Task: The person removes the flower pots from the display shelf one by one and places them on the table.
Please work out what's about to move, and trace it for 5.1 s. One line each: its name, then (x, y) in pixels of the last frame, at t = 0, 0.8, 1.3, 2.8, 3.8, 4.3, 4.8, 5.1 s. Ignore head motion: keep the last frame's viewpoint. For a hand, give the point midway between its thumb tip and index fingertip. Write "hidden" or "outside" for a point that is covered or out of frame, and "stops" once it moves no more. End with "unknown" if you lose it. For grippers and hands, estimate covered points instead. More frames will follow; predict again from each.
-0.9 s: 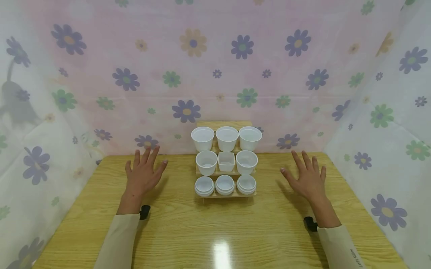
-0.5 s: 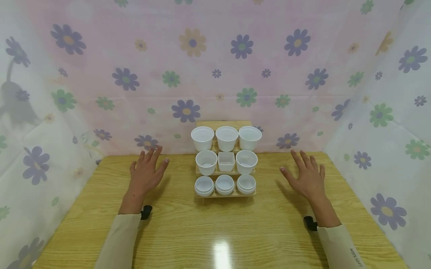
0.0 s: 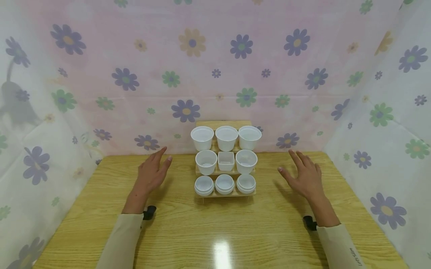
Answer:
left hand: (164, 153) (173, 154) (181, 157) (192, 165) stops
right hand: (280, 160) (276, 161) (271, 162) (252, 178) (243, 185) (243, 186) stops

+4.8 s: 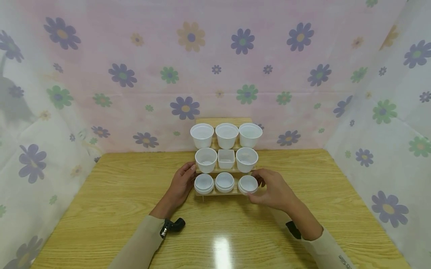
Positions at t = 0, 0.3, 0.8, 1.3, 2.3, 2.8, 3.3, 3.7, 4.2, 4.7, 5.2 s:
small round white flower pot: (248, 185) (248, 185) (244, 189) (238, 194) (221, 207) (216, 210) (210, 210) (207, 210) (204, 210) stops
right hand: (244, 187) (243, 188) (240, 192) (234, 197) (218, 209) (212, 213) (206, 211) (203, 210) (200, 211) stops

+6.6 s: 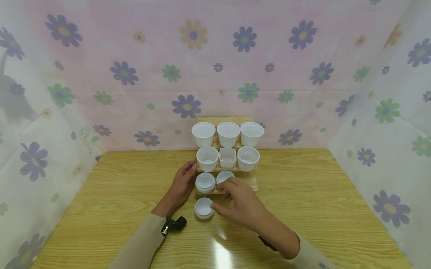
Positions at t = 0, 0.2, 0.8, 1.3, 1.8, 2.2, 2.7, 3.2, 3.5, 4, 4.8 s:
small round white flower pot: (226, 180) (226, 180) (226, 180) (226, 180) (226, 181) (226, 180) (226, 181) (226, 181) (226, 182) (225, 184) (226, 191)
right hand: (209, 198) (213, 194) (218, 186) (222, 183) (221, 183) (220, 183) (221, 182) (221, 182) (220, 183) (219, 185) (221, 193)

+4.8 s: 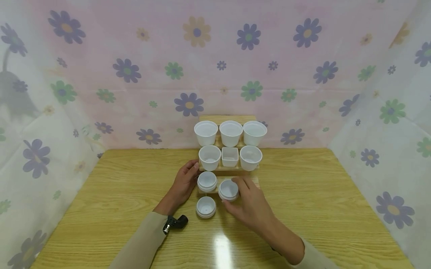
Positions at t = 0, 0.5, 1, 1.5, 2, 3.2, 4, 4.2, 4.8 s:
small round white flower pot: (228, 191) (229, 195) (228, 201) (229, 203) (229, 201) stops
right hand: (223, 192) (223, 196) (223, 201) (224, 204) (223, 204) (224, 204) (224, 201) (225, 201) (224, 195)

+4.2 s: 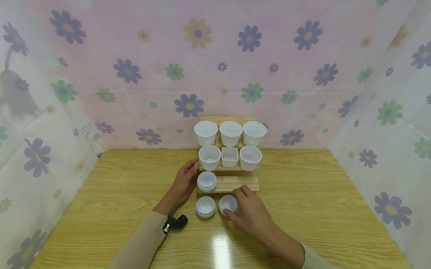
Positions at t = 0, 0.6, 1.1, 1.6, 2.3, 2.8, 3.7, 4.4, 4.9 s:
right hand: (223, 204) (223, 198) (220, 193) (215, 189) (209, 187) (205, 184) stops

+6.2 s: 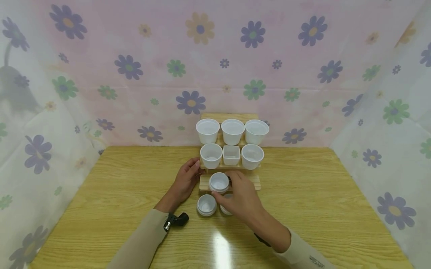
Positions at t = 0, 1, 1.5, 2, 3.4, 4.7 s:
small round white flower pot: (219, 183) (231, 186) (236, 190) (242, 192) (251, 201) (251, 203)
right hand: (214, 185) (225, 189) (231, 192) (236, 193) (246, 203) (246, 204)

